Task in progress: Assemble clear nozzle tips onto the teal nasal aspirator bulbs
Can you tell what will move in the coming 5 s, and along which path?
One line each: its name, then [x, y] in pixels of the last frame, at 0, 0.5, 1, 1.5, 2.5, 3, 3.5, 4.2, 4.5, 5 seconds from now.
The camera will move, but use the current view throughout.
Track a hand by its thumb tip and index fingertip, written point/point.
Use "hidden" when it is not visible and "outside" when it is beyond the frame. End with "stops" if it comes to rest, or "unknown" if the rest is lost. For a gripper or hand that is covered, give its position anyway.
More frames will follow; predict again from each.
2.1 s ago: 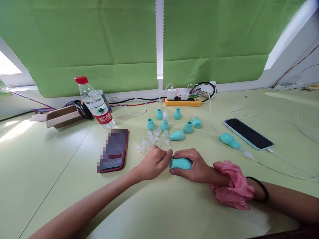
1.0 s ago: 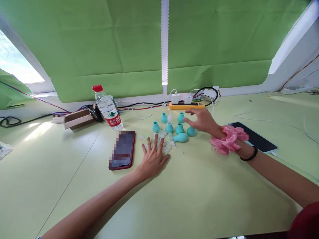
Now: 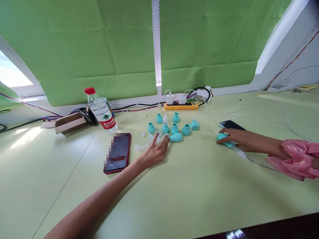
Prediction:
teal aspirator bulb: [210, 148] [192, 158] [178, 153] [178, 158] [179, 156] [177, 159] [183, 171] [190, 136] stops
teal aspirator bulb: [165, 129] [165, 129] [165, 129] [165, 129] [165, 129] [165, 129] [165, 129] [165, 129] [165, 129] [169, 117]
clear nozzle tip: [209, 156] [176, 158] [171, 141] [172, 144] [171, 144] [166, 155] [164, 153] hidden hidden hidden
clear nozzle tip: [165, 119] [165, 119] [165, 119] [165, 119] [165, 119] [165, 119] [165, 119] [165, 119] [165, 119] [176, 103]
left hand: [163, 150]/[169, 148] [174, 149]/[171, 149] [159, 140]/[158, 134] [172, 148]/[172, 149] [165, 143]/[164, 148] [163, 143]/[163, 146] [166, 143]/[163, 157] [161, 147]/[162, 136] [164, 150]/[169, 142] [161, 142]/[161, 136]

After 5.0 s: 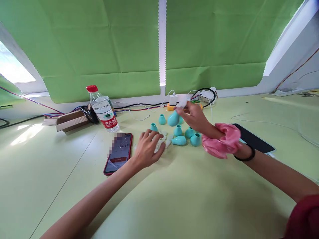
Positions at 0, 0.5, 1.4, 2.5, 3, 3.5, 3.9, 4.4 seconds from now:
teal aspirator bulb: [173, 119] [184, 173] [182, 160] [183, 161] [180, 170] [180, 184] [176, 180] [175, 158]
clear nozzle tip: [182, 104] [168, 160] [173, 147] [172, 147] [169, 158] [170, 168] hidden hidden
left hand: [164, 144]/[164, 138] [173, 149]/[162, 163] [172, 150]/[174, 150] [164, 144]/[164, 147] [162, 142]/[163, 143] [177, 154]/[166, 168] [163, 145]/[161, 139] [156, 154]/[151, 139]
right hand: [174, 112]/[175, 113] [172, 159]/[170, 168] [176, 146]/[174, 155] [175, 147]/[172, 153] [170, 169]/[170, 167] [173, 186]/[178, 190] [169, 188]/[166, 184] [174, 155]/[173, 153]

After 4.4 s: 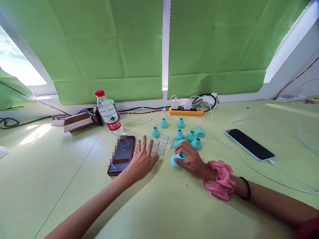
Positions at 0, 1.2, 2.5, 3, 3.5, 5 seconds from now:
teal aspirator bulb: [177, 160] [171, 128] stops
left hand: [158, 156]/[154, 141] [168, 154]/[160, 140] [159, 159]/[156, 146] [161, 155]/[162, 144] [162, 157]/[161, 160] [161, 155]/[161, 154]
right hand: [175, 157]/[175, 156] [171, 173]/[167, 152] [154, 152]/[149, 142] [167, 154]/[161, 144] [168, 156]/[166, 152] [171, 159]/[168, 155]

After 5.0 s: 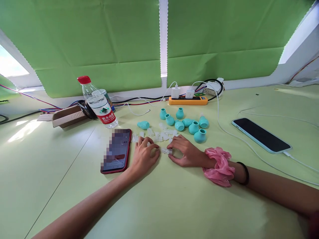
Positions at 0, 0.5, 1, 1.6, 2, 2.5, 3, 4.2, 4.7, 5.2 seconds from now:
left hand: [159, 150]/[159, 149] [163, 151]/[166, 150] [163, 152]/[167, 149] [163, 152]/[167, 151] stops

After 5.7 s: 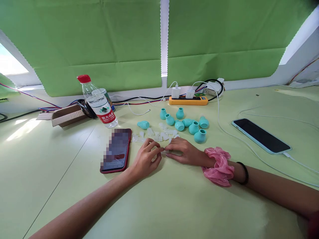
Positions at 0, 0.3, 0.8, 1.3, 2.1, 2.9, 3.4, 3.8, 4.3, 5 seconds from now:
teal aspirator bulb: [200, 136] [200, 136] [200, 136] [200, 136] [200, 137] [178, 155] [178, 154] [180, 156] [173, 169] [177, 170]
clear nozzle tip: [164, 152] [164, 152] [164, 151] [162, 151] [160, 152] [162, 150] [163, 152] [165, 154] [165, 160] [165, 162]
left hand: [160, 153]/[166, 152] [160, 154]/[166, 152] [160, 154]/[164, 151] [161, 154]/[162, 153] [162, 153]/[162, 150] [168, 153]/[165, 150] [170, 155]/[167, 151] [171, 158]/[170, 153] [136, 143]/[141, 135] [136, 138]/[144, 139]
right hand: [168, 156]/[164, 152] [168, 156]/[165, 153] [167, 156]/[163, 150] [168, 155]/[163, 152] [199, 139]/[202, 135] [170, 158]/[172, 153] [171, 158]/[172, 157] [168, 165]/[171, 162] [166, 166]/[167, 172] [168, 163]/[172, 173]

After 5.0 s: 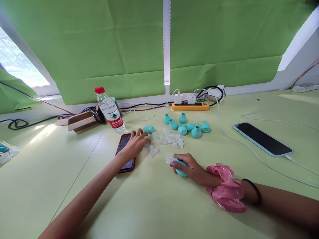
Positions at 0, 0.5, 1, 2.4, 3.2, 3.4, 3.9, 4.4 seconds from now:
teal aspirator bulb: [181, 168] [182, 158] [181, 160] hidden [194, 119] stops
clear nozzle tip: [170, 160] [172, 151] [169, 155] hidden [196, 110] stops
left hand: [143, 141]/[150, 142] [169, 147]/[169, 145] [166, 153]/[167, 151] [163, 154]/[167, 143] [170, 160]/[176, 157] [170, 158]/[173, 156] [170, 160]/[171, 151] [172, 162]/[171, 156]
right hand: [173, 162]/[177, 171] [172, 157]/[175, 160] [171, 160]/[172, 162] unknown

